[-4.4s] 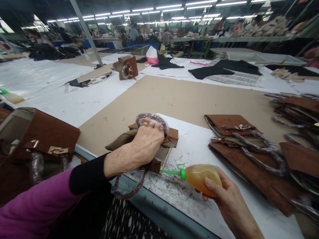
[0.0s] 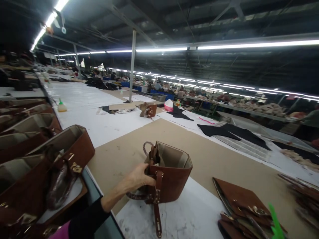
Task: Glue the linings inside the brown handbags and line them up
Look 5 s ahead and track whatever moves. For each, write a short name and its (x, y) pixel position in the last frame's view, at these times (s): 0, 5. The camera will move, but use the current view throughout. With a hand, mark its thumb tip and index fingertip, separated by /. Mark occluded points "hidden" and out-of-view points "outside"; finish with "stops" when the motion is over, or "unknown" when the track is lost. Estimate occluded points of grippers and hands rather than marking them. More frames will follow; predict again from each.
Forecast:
brown leather handbag: (167, 174) (136, 112)
brown leather handbag: (242, 202) (194, 233)
left hand: (155, 184)/(157, 176) (182, 212)/(181, 212)

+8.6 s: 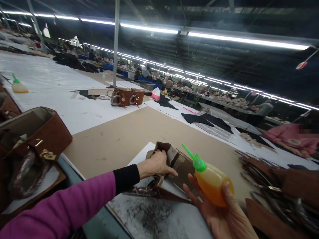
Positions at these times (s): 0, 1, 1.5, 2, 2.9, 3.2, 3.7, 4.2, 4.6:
glue squeeze bottle with green nozzle: (213, 184) (220, 188) (245, 199) (233, 186) (233, 188) (234, 191) (233, 195) (225, 215) (215, 232)
brown leather handbag: (167, 174) (176, 175) (149, 174) (149, 178) (150, 180) (150, 181) (151, 182) (152, 181) (153, 177)
left hand: (177, 177)/(165, 156) (178, 161)/(178, 164) (163, 155)/(162, 156) (163, 159)/(162, 159) (165, 161)/(163, 160) (165, 161)/(163, 161) (166, 163)/(164, 163) (165, 162)/(164, 164) (167, 165)/(165, 165)
right hand: (228, 179)/(210, 171) (237, 184)/(219, 177) (248, 198)/(249, 187) (234, 188)/(242, 176) (229, 196)/(240, 178) (230, 197)/(239, 180) (231, 200)/(236, 183) (224, 225)/(227, 200) outside/(215, 215)

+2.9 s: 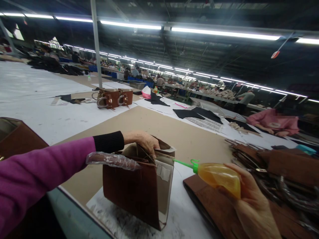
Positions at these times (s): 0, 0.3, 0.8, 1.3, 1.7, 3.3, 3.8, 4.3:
glue squeeze bottle with green nozzle: (218, 178) (219, 181) (219, 185) (213, 206) (206, 224) (183, 189) (183, 197) (181, 208)
right hand: (214, 188)/(225, 167) (215, 188)/(224, 169) (218, 191)/(222, 172) (212, 217)/(215, 191) (207, 236)/(206, 207) (184, 189)/(187, 183) (184, 197)/(186, 189) (182, 207)/(183, 197)

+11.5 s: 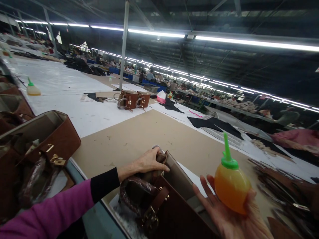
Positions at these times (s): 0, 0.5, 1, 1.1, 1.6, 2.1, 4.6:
glue squeeze bottle with green nozzle: (232, 187) (232, 187) (271, 224) (266, 226) (240, 216) (234, 221) (218, 228)
brown leather handbag: (167, 199) (166, 203) (153, 204) (148, 207) (145, 210) (145, 210) (159, 164)
left hand: (167, 168)/(161, 158) (164, 164)/(163, 166) (177, 161)/(173, 160) (174, 173)/(172, 170) (190, 180)/(184, 172) (180, 189)/(176, 177) (174, 162)/(174, 163)
right hand: (251, 181)/(227, 176) (254, 181)/(230, 175) (280, 226)/(261, 210) (270, 234)/(264, 208) (241, 227)/(248, 203) (233, 231)/(239, 206) (220, 231)/(221, 216)

